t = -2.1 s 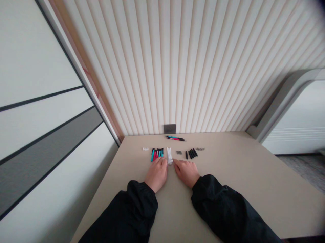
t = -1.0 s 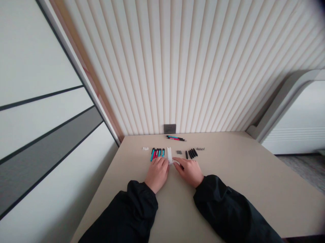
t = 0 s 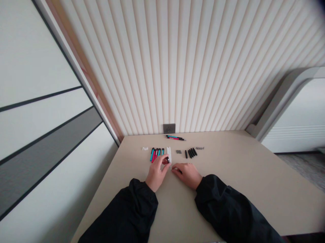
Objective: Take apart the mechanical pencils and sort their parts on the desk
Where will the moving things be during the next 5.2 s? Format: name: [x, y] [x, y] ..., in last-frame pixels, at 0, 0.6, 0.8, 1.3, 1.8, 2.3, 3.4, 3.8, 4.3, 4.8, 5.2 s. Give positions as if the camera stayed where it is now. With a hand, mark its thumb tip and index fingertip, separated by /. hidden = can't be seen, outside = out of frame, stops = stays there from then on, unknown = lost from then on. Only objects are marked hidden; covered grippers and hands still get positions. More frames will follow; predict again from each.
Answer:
white pencil barrel with black clip: [167, 160] [165, 159] [165, 160] [170, 170] [170, 171] [174, 177] [171, 163] stops
black pencil grip section: [179, 171] [184, 167] [183, 168] [181, 167] [182, 167] [183, 168] [180, 173] stops
left hand: [169, 163]/[169, 156] [166, 162]/[167, 154] [167, 163]/[168, 155] [172, 166]/[174, 165] [174, 169]/[174, 169] [174, 170]/[175, 172] [142, 148]/[143, 149] [140, 150]/[140, 152] [141, 150]/[142, 151] [147, 149]/[149, 145] [149, 148]/[152, 146]
right hand: [174, 170]/[172, 170] [179, 167]/[178, 166] [178, 169]/[177, 169] [175, 166]/[175, 166] [175, 167]/[175, 168] [175, 169]/[175, 167] [173, 171]/[175, 173] stops

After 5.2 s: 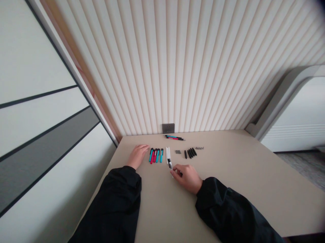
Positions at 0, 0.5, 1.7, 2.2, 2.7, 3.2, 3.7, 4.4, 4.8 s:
white pencil barrel with black clip: [170, 164] [170, 164] [171, 163] [172, 166] [156, 154] [147, 152] stops
black pencil grip section: [179, 173] [179, 174] [180, 173] hidden hidden hidden [182, 163] [182, 165] [178, 163]
left hand: [148, 149]/[151, 147] [146, 149]/[150, 149] [146, 151]/[150, 146] [174, 179]/[178, 167] [159, 164]/[160, 153] [148, 160]/[150, 153] stops
right hand: [172, 171]/[174, 174] [173, 172]/[174, 175] [173, 170]/[174, 173] [171, 169]/[169, 175] [174, 165]/[170, 170] [179, 165]/[172, 161] [178, 162]/[175, 156] [181, 162]/[178, 152] [178, 161]/[178, 151]

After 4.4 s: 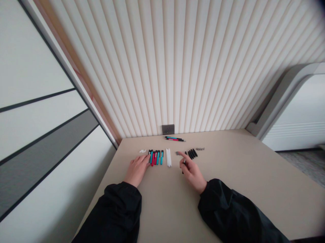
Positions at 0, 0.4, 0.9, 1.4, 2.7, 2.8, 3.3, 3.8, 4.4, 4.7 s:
black pencil grip section: [183, 167] [179, 165] [178, 169] [175, 170] [176, 167] [176, 168] stops
left hand: [150, 162]/[151, 155] [148, 163]/[150, 156] [149, 163]/[151, 157] [173, 173]/[171, 170] [174, 170]/[173, 171] stops
right hand: [182, 164]/[178, 153] [179, 163]/[178, 152] [176, 167]/[174, 158] [177, 166]/[173, 166] [189, 157]/[185, 154] [189, 157]/[185, 154] [183, 156]/[182, 157] [182, 155]/[181, 152] [177, 155]/[178, 151] [177, 154]/[177, 151]

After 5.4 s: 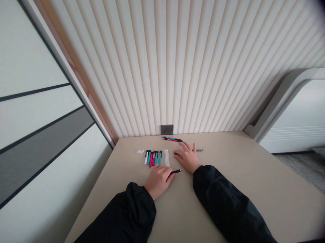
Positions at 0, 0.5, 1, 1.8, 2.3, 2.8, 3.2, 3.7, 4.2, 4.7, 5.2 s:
right hand: [175, 155]/[174, 152] [176, 155]/[175, 152] [179, 156]/[179, 154] [178, 156]/[177, 153] [177, 155]/[176, 153] [175, 157]/[173, 153] [176, 156]/[174, 154] [179, 164]/[181, 172] [179, 165]/[181, 173] stops

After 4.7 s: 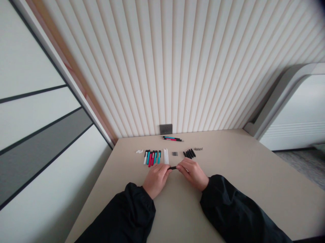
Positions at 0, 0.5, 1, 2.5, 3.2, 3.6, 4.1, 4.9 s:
silver pencil tip cone: hidden hidden [176, 166] [207, 146] [203, 148] stops
right hand: [178, 167]/[178, 173] [178, 166]/[179, 175] [176, 169]/[174, 167] [207, 147]/[207, 147] [206, 149]/[203, 148] [206, 149]/[202, 144] [178, 171]/[175, 167] [178, 170]/[174, 166]

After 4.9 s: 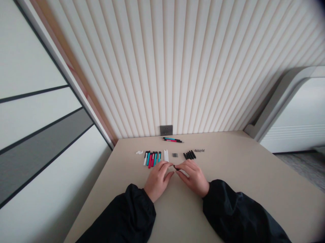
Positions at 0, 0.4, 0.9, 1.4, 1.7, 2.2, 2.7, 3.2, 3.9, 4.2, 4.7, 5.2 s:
black pencil grip section: [176, 168] [184, 154] [183, 155] [183, 155] [184, 157] stops
red mechanical pencil: [173, 141] [173, 141] [173, 141] [173, 141] [173, 141] [173, 141] [173, 141] [171, 170] stops
left hand: [171, 172]/[174, 167] [172, 173]/[174, 174] [172, 173]/[174, 174] [172, 173]/[174, 175] [172, 174]/[174, 175] [172, 173]/[173, 175] [172, 173]/[174, 173] [171, 172]/[172, 169] stops
right hand: [178, 171]/[175, 167] [187, 160]/[183, 158] [184, 162]/[185, 161] [185, 158]/[184, 159] [182, 144]/[179, 143] [182, 143]/[181, 142] [180, 144]/[178, 143] [179, 169]/[174, 170] [180, 169]/[180, 175] [178, 172]/[178, 173] [179, 171]/[178, 172] [180, 170]/[177, 168]

